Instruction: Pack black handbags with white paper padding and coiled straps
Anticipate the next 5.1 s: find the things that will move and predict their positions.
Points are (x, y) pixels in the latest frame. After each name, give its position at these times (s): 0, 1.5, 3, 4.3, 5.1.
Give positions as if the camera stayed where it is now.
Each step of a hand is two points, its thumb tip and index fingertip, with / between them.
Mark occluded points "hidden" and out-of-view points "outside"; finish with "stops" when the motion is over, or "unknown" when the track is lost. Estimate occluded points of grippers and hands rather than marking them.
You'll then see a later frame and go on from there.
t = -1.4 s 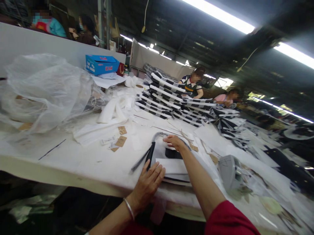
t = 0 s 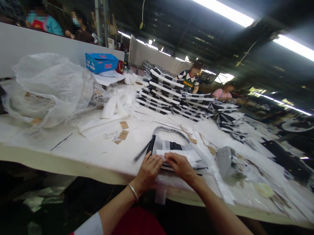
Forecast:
left hand: (159, 166)/(165, 159) (161, 170)/(165, 162) (161, 137)/(160, 137) (163, 166)/(167, 162) (164, 170)/(170, 165)
right hand: (166, 160)/(165, 161) (169, 169)/(162, 166) (167, 156)/(168, 160) (166, 156)/(166, 159) (168, 153)/(169, 155)

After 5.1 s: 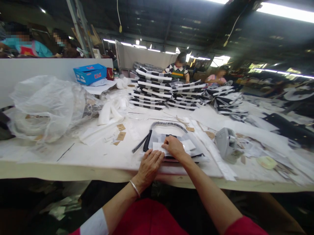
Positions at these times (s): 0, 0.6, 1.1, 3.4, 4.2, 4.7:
left hand: (159, 160)/(166, 154) (158, 159)/(166, 154) (159, 159)/(165, 154) (156, 157)/(162, 152) (157, 157)/(160, 152) (157, 157)/(159, 152)
right hand: (163, 145)/(165, 146) (249, 148)/(248, 151) (239, 139)/(237, 138) unknown

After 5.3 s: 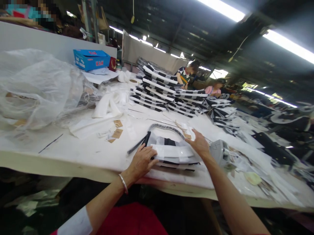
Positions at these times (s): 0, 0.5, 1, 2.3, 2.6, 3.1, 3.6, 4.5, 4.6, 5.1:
black handbag wrapped in white padding: (170, 149) (172, 149) (171, 149) (169, 160) (169, 160) (172, 161) (166, 161) stops
brown hang tag with string: hidden hidden hidden hidden (208, 139) (179, 157) (163, 184) (160, 187) (163, 184) (169, 152)
left hand: (156, 159)/(158, 155) (149, 137)/(147, 135) (152, 141)/(146, 135) (144, 140)/(144, 145) (144, 140)/(143, 145) (148, 143)/(150, 138) (167, 180)/(169, 172) (160, 188)/(162, 180) (159, 187)/(162, 180) (141, 136)/(145, 137)

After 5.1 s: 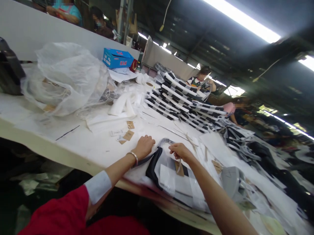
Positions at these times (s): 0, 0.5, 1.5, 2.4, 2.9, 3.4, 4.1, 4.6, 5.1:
black handbag wrapped in white padding: (176, 180) (173, 177) (171, 176) (170, 176) (172, 177) (170, 179) (169, 178) (169, 174) (170, 171)
brown hang tag with string: (180, 168) (173, 160) (161, 144) (156, 143) (158, 141) (152, 134) hidden hidden (144, 138)
left hand: (152, 143)/(155, 145) (159, 145)/(160, 144) (159, 140)/(157, 142) (156, 137)/(156, 139) (156, 140)/(159, 136) (150, 131)/(148, 134) (151, 130)/(149, 133) (157, 137)/(157, 131) (158, 138)/(156, 134)

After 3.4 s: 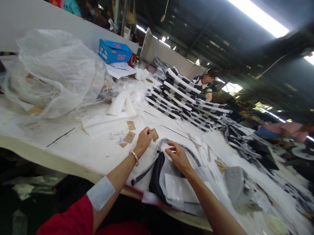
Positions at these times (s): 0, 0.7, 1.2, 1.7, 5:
black handbag wrapped in white padding: (177, 184) (174, 183) (173, 176) (173, 172) (169, 157)
brown hang tag with string: (154, 134) hidden hidden (146, 138) (146, 138)
left hand: (153, 133)/(151, 135) (154, 131)/(152, 135) (161, 138)/(160, 132) (162, 140)/(160, 136) unknown
right hand: (166, 148)/(166, 144) (161, 147)/(157, 144) (207, 181)/(204, 176) (206, 185)/(205, 179) outside

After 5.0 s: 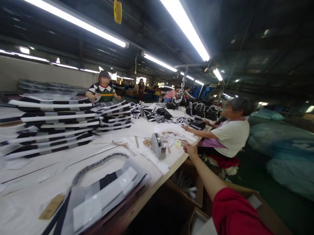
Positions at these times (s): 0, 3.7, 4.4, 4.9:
black handbag wrapped in white padding: (103, 196) (103, 196) (103, 196) (121, 189)
coiled strap in grey wrap: hidden (102, 134) (119, 138) (137, 156)
coiled strap in grey wrap: hidden (100, 134) (115, 138) (126, 144)
right hand: (184, 144)/(184, 144) (104, 132)/(105, 131) (117, 137)/(118, 138) (133, 154)/(137, 156)

